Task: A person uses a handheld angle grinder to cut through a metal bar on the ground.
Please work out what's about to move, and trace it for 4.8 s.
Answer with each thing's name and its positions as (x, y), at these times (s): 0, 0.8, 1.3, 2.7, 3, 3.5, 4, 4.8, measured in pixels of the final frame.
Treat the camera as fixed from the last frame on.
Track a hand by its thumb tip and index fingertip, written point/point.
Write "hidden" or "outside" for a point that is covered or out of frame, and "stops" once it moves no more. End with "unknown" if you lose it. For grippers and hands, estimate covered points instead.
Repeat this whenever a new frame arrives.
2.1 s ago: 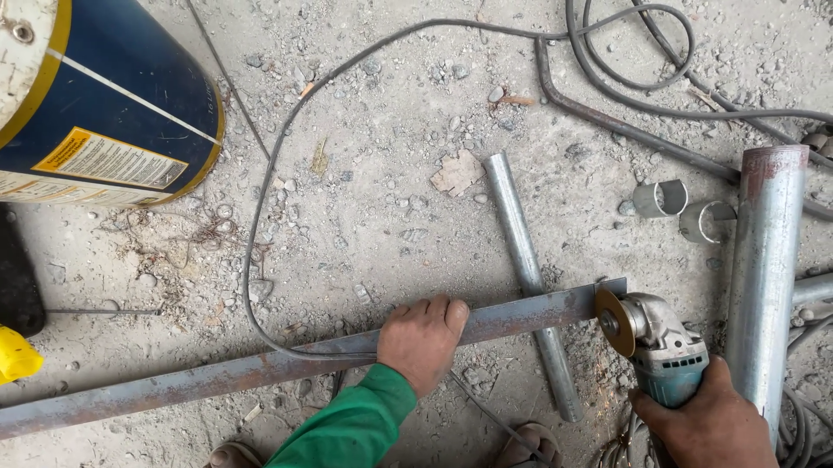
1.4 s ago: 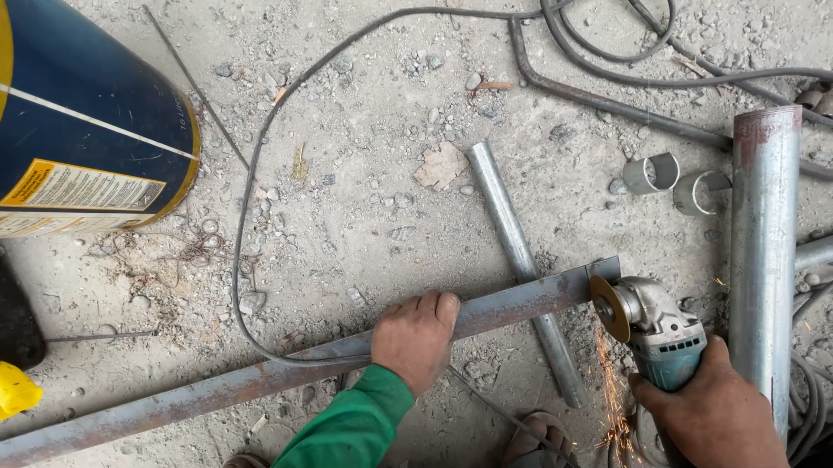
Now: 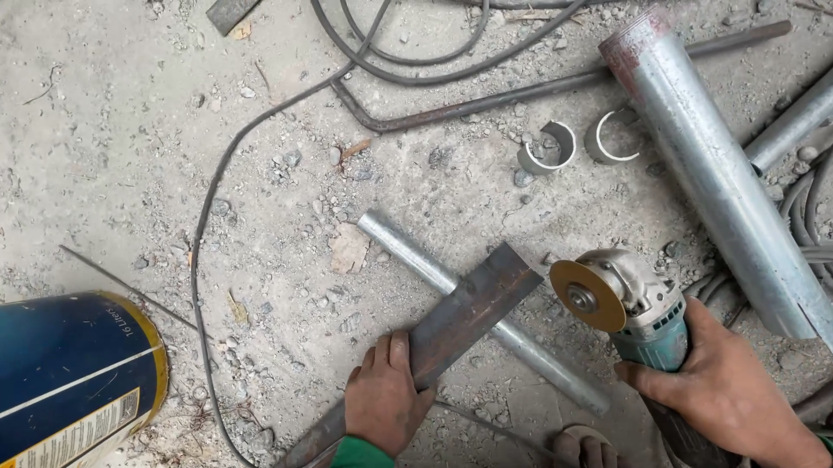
teal angle grinder: (649, 331) (615, 324) (606, 308) (610, 307) (594, 304) (597, 308) (592, 303) (610, 306)
long rusty angle iron bar: (371, 390) (358, 423) (327, 456) outside outside outside outside outside
left hand: (437, 382)/(401, 329) (426, 383)/(398, 352) (428, 384)/(399, 358) (405, 381)/(399, 365) (403, 379)/(400, 366) (413, 382)/(402, 365) (401, 379)/(399, 368) (412, 383)/(400, 368)
right hand: (624, 373)/(652, 327) (598, 374)/(644, 345) (588, 364)/(640, 298) (584, 360)/(655, 280) (576, 362)/(640, 328) (577, 364)/(640, 327) (572, 361)/(639, 320) (588, 360)/(656, 303)

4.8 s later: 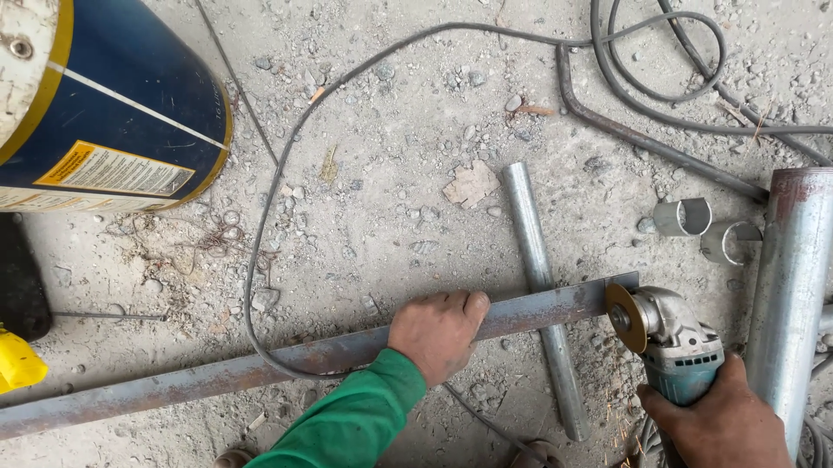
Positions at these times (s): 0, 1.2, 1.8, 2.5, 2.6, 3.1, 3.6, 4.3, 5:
left hand: (465, 327)/(471, 308) (460, 317)/(470, 310) (462, 321)/(470, 309) (463, 309)/(470, 306) stops
right hand: (640, 388)/(715, 374) (639, 394)/(716, 391) (643, 393)/(713, 391) (641, 392)/(703, 386) (640, 390)/(702, 389) (640, 381)/(709, 382) (642, 379)/(712, 382) (638, 387)/(701, 376) (639, 378)/(712, 380)

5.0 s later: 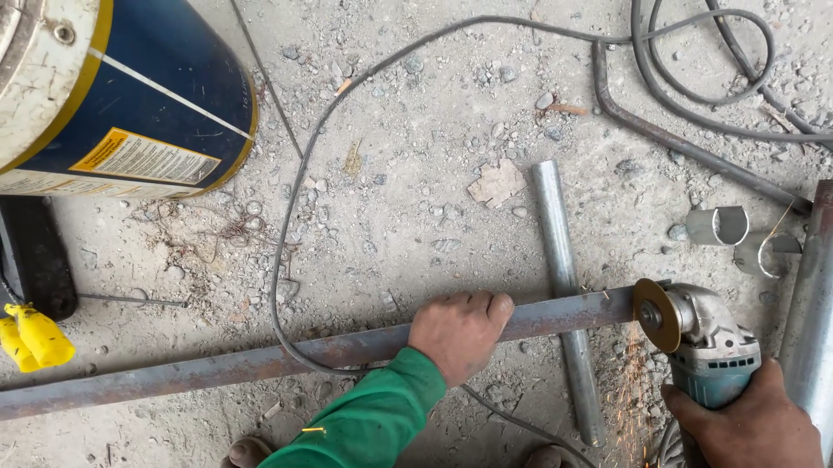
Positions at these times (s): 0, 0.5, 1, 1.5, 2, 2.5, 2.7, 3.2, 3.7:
right hand: (662, 390)/(740, 396) (666, 396)/(733, 392) (664, 393)/(737, 396) (662, 396)/(730, 401) (666, 391)/(738, 393) (662, 385)/(736, 387) (664, 385)/(730, 382) (663, 391)/(732, 386) (663, 388)/(735, 387)

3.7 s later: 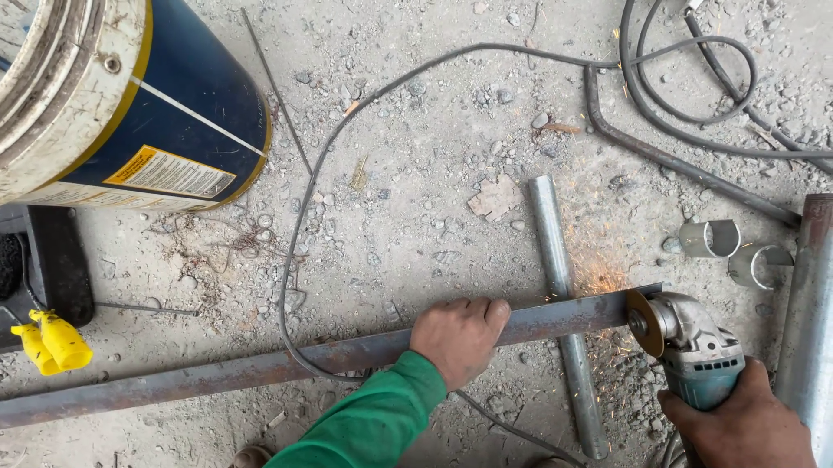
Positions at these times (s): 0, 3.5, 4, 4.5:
teal angle grinder: (702, 361) hidden (677, 351) (690, 432)
long rusty angle iron bar: (336, 358) (611, 358) (503, 287) (454, 254)
right hand: (659, 395)/(730, 395) (652, 367)/(640, 364) (673, 363)/(645, 333) (686, 452)/(658, 425)

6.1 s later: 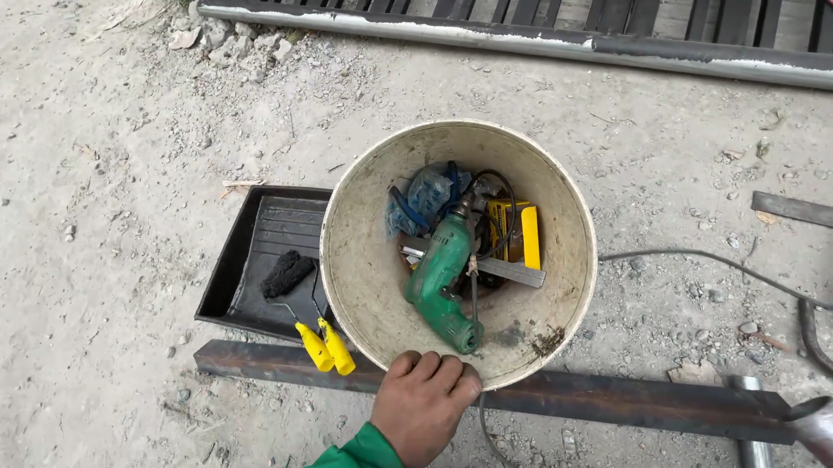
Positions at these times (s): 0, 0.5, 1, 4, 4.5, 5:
blue and white tool bucket: (458, 255) (452, 204) (449, 183) stops
left hand: (459, 383)/(468, 373) (491, 329)/(466, 319) (506, 202)/(505, 200) unknown

